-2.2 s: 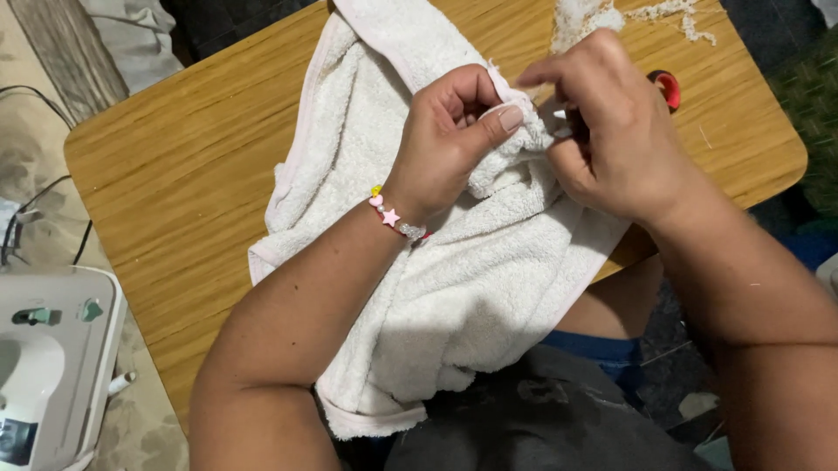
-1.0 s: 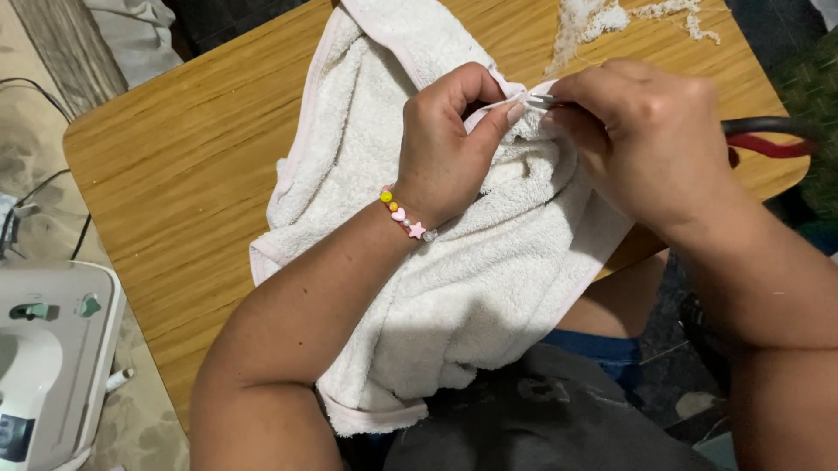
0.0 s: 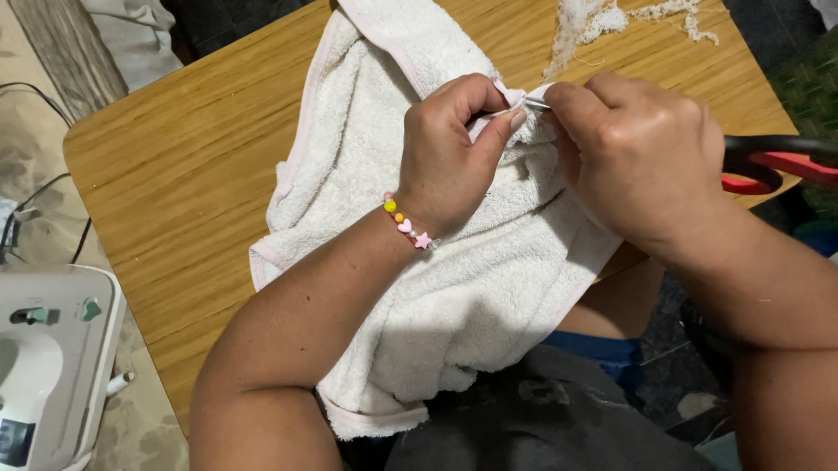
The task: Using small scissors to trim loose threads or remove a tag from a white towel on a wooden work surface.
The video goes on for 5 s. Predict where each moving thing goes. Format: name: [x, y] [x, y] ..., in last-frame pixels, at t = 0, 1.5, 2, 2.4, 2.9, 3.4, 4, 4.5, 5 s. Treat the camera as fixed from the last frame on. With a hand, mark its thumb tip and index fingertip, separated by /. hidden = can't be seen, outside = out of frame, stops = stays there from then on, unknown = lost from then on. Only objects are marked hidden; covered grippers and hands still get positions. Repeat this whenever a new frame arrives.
red and black scissors: [700, 141] [602, 109] [621, 137] [620, 141] [675, 118] [692, 125] [700, 134] [705, 134] [707, 127]
left hand: [521, 109]/[501, 130] [537, 119]/[510, 133] [532, 118]/[535, 116] [537, 118]/[527, 118] [528, 113]/[518, 119] [526, 111]/[514, 123] [527, 117]/[510, 131] stops
right hand: [557, 102]/[564, 108] [550, 104]/[551, 106] [550, 97]/[566, 107] [541, 107]/[550, 112] [562, 88]/[556, 25] [568, 113]/[581, 111] [570, 114]/[583, 111] [553, 105]/[551, 97] [567, 104]/[556, 88]

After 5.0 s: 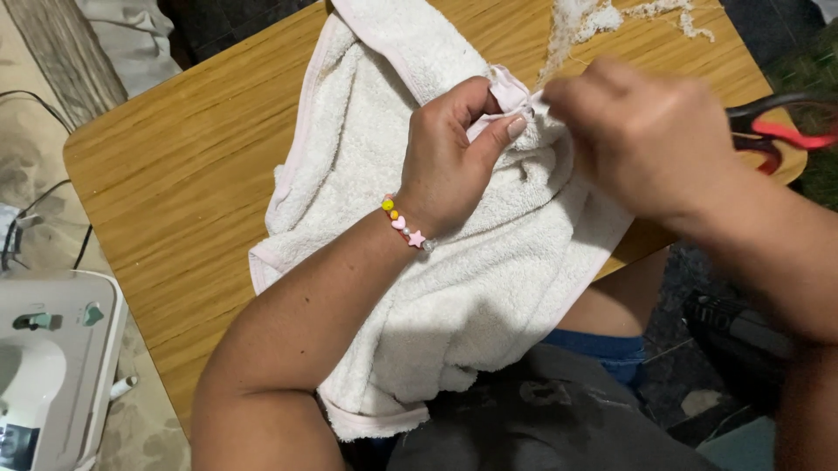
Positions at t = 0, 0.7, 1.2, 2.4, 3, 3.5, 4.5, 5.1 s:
white towel with pink trim: [445, 245] [446, 245] [447, 244] [456, 243] [465, 230] [470, 222] [455, 206] [458, 207]
red and black scissors: [700, 124] [622, 111] [633, 125] [702, 89] [672, 101] [676, 106] [665, 62] [667, 58]
left hand: [523, 116]/[507, 131] [522, 118]/[536, 103] [520, 122]/[506, 114] [527, 122]/[521, 132] [492, 86]/[496, 94] [526, 67]/[528, 87] [460, 118]/[477, 103] [435, 133]/[468, 109]
right hand: [561, 104]/[550, 88] [563, 79]/[555, 88] [557, 85]/[571, 99] [624, 10]/[637, 17] [598, 72]/[599, 38] [592, 72]/[602, 35] [572, 53]/[589, 49] [589, 35]/[604, 33]

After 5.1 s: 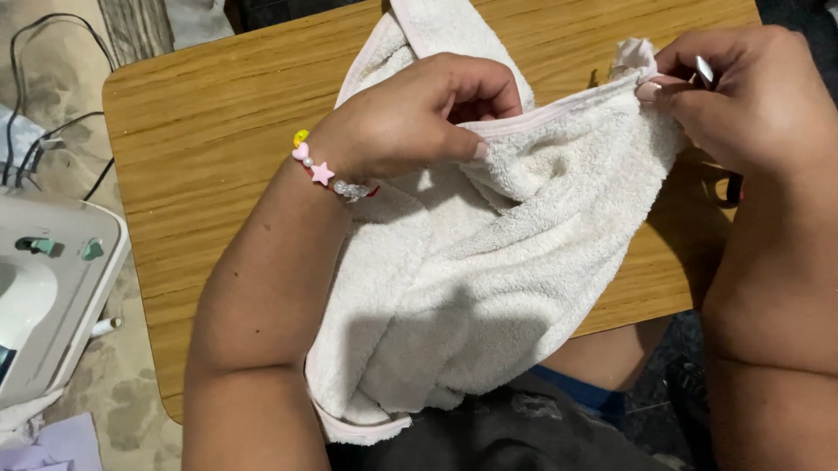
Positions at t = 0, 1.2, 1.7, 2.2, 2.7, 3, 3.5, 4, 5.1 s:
white towel with pink trim: [478, 229] [480, 229] [463, 235] stops
red and black scissors: [717, 131] [726, 137] [686, 118] [660, 104] [639, 135] [667, 121] [663, 118] [685, 100] [705, 119]
left hand: [476, 154]/[514, 139] [522, 105]/[521, 98] [563, 127]/[563, 128] [555, 128]/[555, 125] [554, 130]/[554, 128] [546, 134]/[545, 140] [544, 129]/[547, 133] [548, 137]/[549, 146] [535, 118]/[536, 121]
right hand: [645, 90]/[661, 92] [653, 88]/[650, 94] [601, 98]/[585, 88] [598, 93]/[589, 88] [568, 117]/[571, 111] [558, 126]/[568, 125] [594, 103]/[596, 94] [559, 134]/[569, 126] [576, 114]/[586, 95]

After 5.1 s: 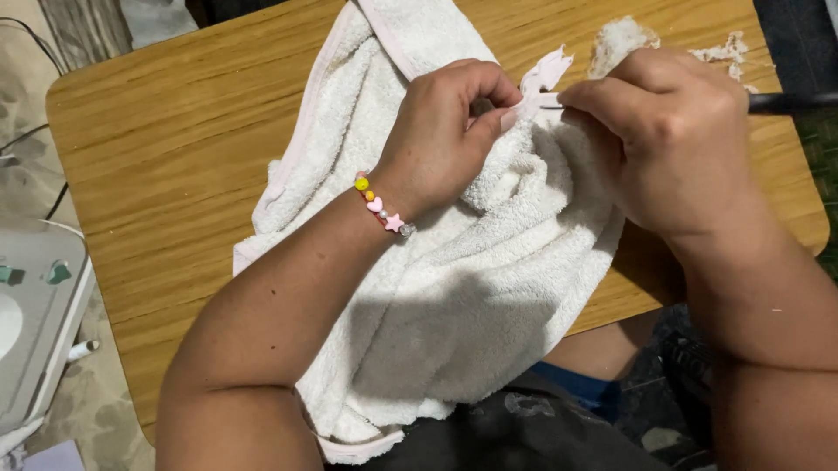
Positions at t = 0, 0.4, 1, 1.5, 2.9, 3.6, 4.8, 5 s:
red and black scissors: [694, 105] [670, 123] [659, 118] [739, 96] [670, 121] [638, 116] [632, 121] [642, 116]
left hand: [514, 111]/[514, 115] [520, 117]/[526, 116] [531, 122]/[528, 126] [518, 118]/[522, 117] [517, 114]/[548, 108] [541, 89]/[545, 97] [533, 101]/[536, 111] [549, 123]/[552, 106]
right hand: [556, 104]/[566, 84] [554, 111]/[559, 92] [557, 107]/[563, 96] [650, 51]/[647, 47] [608, 94]/[595, 42] [555, 121]/[554, 96] [560, 127]/[548, 112] [561, 132]/[558, 107]

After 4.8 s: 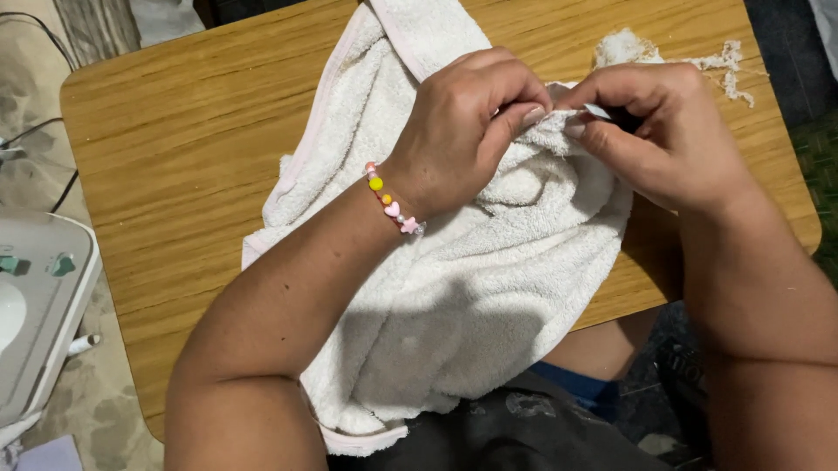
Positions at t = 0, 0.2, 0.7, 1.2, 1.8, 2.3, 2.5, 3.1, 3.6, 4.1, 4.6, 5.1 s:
red and black scissors: [631, 124] [641, 119] [637, 120] [633, 122] [630, 121] [635, 114] [634, 115] [657, 112] [628, 134] [629, 126] [622, 130] [636, 117]
left hand: [538, 103]/[541, 112] [552, 124]/[556, 107] [556, 104]/[546, 107] [527, 112]/[532, 112] [546, 119]/[545, 118] [515, 63]/[519, 81] [485, 37]/[495, 50] [535, 114]/[517, 112] [528, 111]/[552, 80] [553, 117]/[553, 118] [532, 97]/[528, 107] [511, 123]/[546, 117]
right hand: [562, 129]/[551, 115] [564, 134]/[561, 110] [559, 132]/[556, 110] [557, 139]/[551, 113] [552, 134]/[550, 109] [554, 120]/[564, 115] [549, 126]/[565, 125] [576, 93]/[596, 77] [552, 132]/[565, 118] [542, 136]/[564, 124] [549, 141]/[558, 125] [583, 111]/[590, 93]

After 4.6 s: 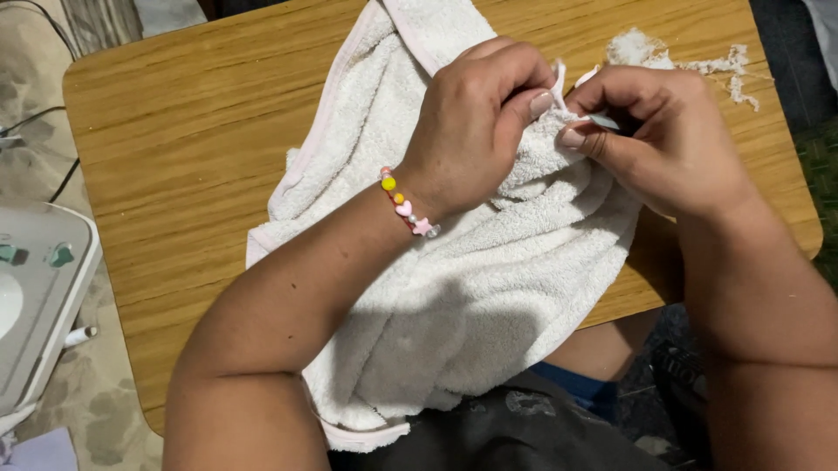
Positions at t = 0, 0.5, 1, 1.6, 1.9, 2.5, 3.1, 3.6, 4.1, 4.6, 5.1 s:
red and black scissors: [631, 128] [645, 116] [665, 102] [665, 101] [697, 90] [692, 91] [661, 97] [685, 86] [694, 89] [680, 86] [688, 107]
left hand: [543, 93]/[540, 102] [521, 120]/[556, 114] [510, 130]/[541, 116] [514, 118]/[523, 112] [525, 84]/[523, 112] [572, 116]/[585, 104] [574, 119]/[569, 133] [561, 121]/[567, 129] [568, 126]/[537, 138] [552, 114]/[547, 117] [527, 100]/[530, 102]
right hand: [557, 139]/[567, 123] [592, 109]/[599, 91] [629, 103]/[604, 85] [609, 100]/[600, 86] [608, 89]/[602, 105] [589, 111]/[613, 119] [580, 104]/[576, 105] [590, 74]/[593, 96] [566, 103]/[583, 102] [602, 84]/[606, 54] [665, 58]/[630, 2]

